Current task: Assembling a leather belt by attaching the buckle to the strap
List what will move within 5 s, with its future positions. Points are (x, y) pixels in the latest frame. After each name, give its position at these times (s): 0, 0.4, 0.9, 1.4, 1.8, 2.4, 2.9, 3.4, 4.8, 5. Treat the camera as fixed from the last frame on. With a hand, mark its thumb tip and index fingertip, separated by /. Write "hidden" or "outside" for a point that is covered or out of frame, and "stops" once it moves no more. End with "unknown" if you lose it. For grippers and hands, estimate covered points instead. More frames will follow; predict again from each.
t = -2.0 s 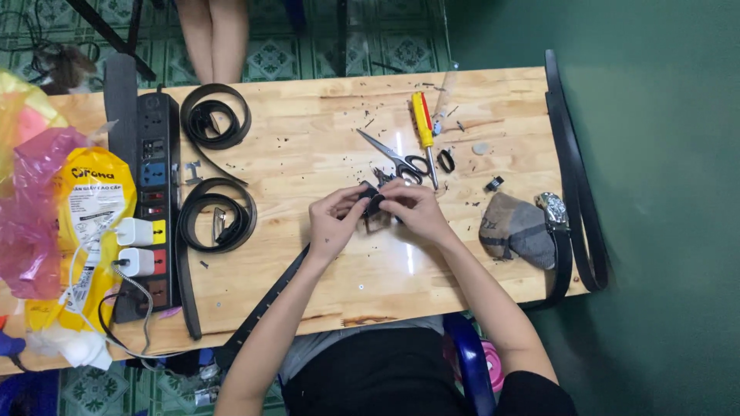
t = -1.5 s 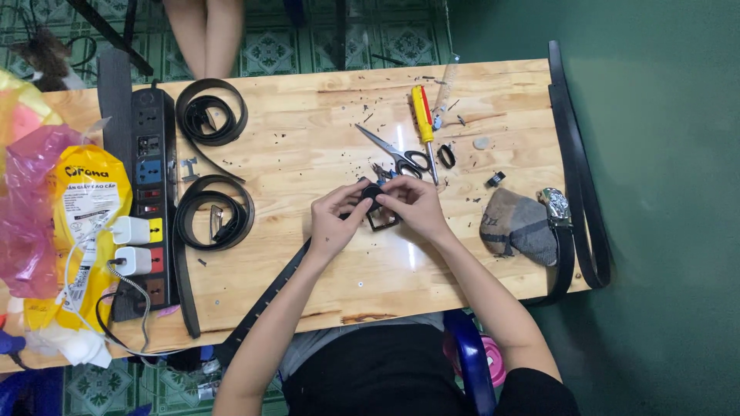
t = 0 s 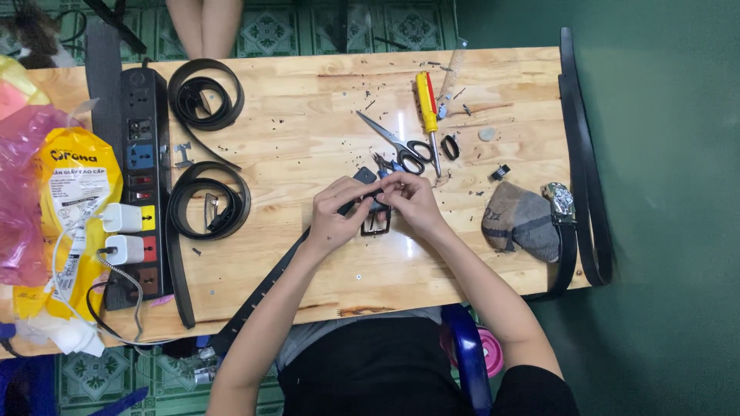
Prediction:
rectangular metal pin buckle: (375, 222) (376, 226) (385, 201) (376, 205) (361, 214) (367, 221) (365, 215) (372, 214) (372, 203) (375, 202)
small black keeper loop: (450, 147) (450, 147) (450, 147) (455, 149) (442, 139) (404, 174) (388, 184) (387, 182) (386, 182) (382, 179)
left hand: (372, 194)/(381, 183) (374, 195)/(383, 180) (374, 192)/(375, 184) (366, 188)/(371, 183) (362, 188)/(363, 180) (378, 198)/(374, 178) (368, 188)/(371, 179) (374, 196)/(375, 173) (377, 200)/(366, 170) (375, 197)/(369, 172)
right hand: (378, 197)/(378, 186) (377, 199)/(374, 185) (382, 191)/(384, 178) (455, 155)/(461, 141) (446, 148)/(451, 136) (397, 182)/(398, 171) (391, 193)/(381, 179) (392, 190)/(383, 174) (388, 194)/(394, 165) (386, 193)/(393, 170)

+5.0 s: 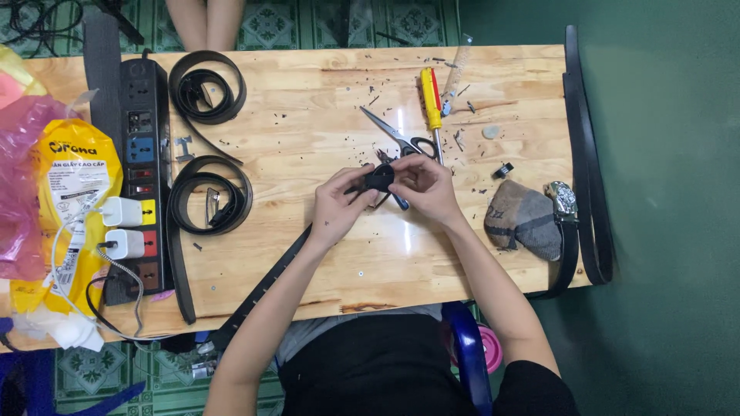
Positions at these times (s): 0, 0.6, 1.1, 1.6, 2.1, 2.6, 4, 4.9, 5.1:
rectangular metal pin buckle: (377, 198) (376, 198) (375, 196) (375, 199) (385, 196) (391, 204) (391, 200) (394, 198) (396, 196)
left hand: (377, 193)/(372, 167) (373, 187)/(367, 161) (369, 187)/(362, 166) (365, 181)/(368, 172) (371, 188)/(372, 176) (368, 194)/(371, 175) (375, 196)/(378, 179) stops
right hand: (388, 189)/(396, 166) (385, 187)/(389, 176) (382, 188)/(385, 171) (384, 188)/(385, 175) (372, 192)/(378, 176) (371, 195)/(376, 190) (389, 192)/(375, 177) (381, 195)/(393, 188) (380, 194)/(391, 186)

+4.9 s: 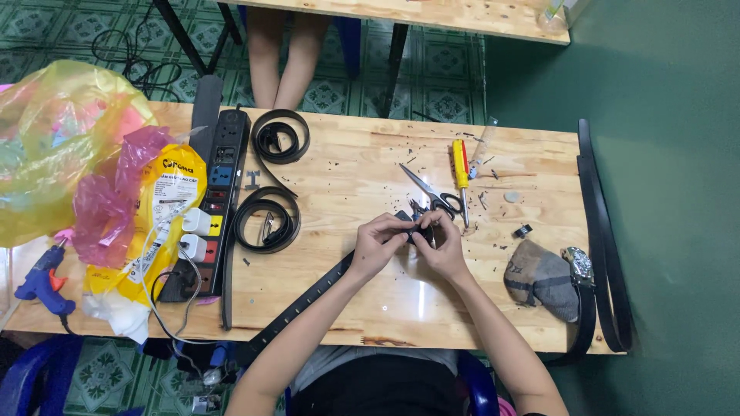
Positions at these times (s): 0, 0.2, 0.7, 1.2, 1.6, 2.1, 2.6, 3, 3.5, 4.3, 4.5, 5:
black leather strap with punched holes: (312, 295) (313, 294) (312, 295) (310, 294) (305, 296) (306, 297) (307, 296) (308, 295) (307, 297) (294, 305) (292, 305) (287, 310)
rectangular metal pin buckle: (427, 236) (429, 234) (442, 226) (441, 222) (435, 228) (437, 226) (438, 235) (438, 235) (435, 239) (429, 240) (427, 237) (416, 217)
left hand: (408, 234)/(412, 220) (408, 232)/(415, 221) (404, 231)/(394, 212) (406, 229)/(407, 220) (409, 230)/(405, 227) (391, 211)/(394, 219) (415, 245)/(418, 226) (413, 246)/(418, 226) (415, 246)/(419, 229) (408, 249)/(411, 235) (408, 250)/(410, 239) (403, 238)/(404, 230)
right hand: (415, 232)/(427, 227) (415, 231)/(426, 225) (430, 221)/(441, 202) (430, 219)/(439, 201) (422, 230)/(426, 210) (425, 225)/(431, 209) (428, 241)/(421, 210) (432, 246)/(418, 211) (427, 249)/(416, 209) (424, 249)/(416, 233) (425, 243)/(413, 233) (414, 233)/(406, 234)

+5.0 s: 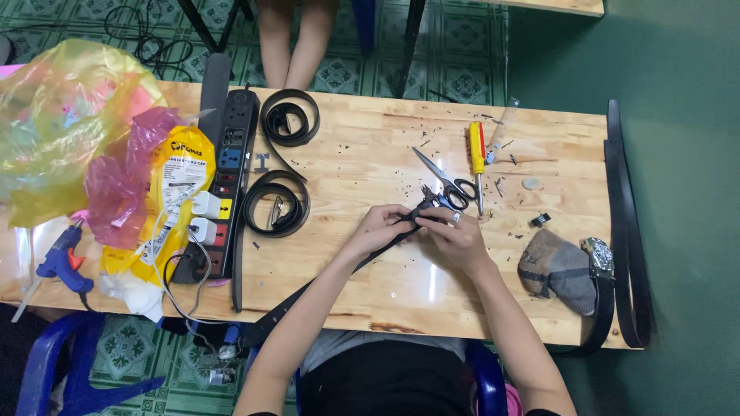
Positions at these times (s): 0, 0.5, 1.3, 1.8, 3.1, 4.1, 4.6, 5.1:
rectangular metal pin buckle: (429, 205) (425, 199) (422, 192) (422, 190) (425, 189) stops

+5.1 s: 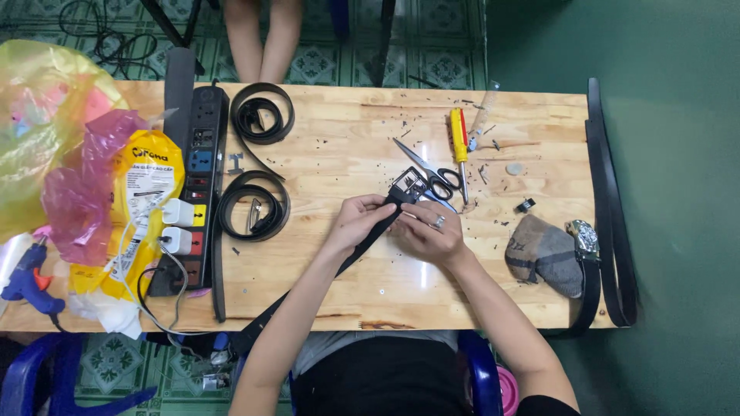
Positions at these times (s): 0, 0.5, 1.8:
left hand: (397, 207)/(395, 206) (399, 216)/(395, 202) (394, 210)/(382, 192)
right hand: (401, 219)/(399, 219) (416, 203)/(436, 177) (405, 211)/(421, 175)

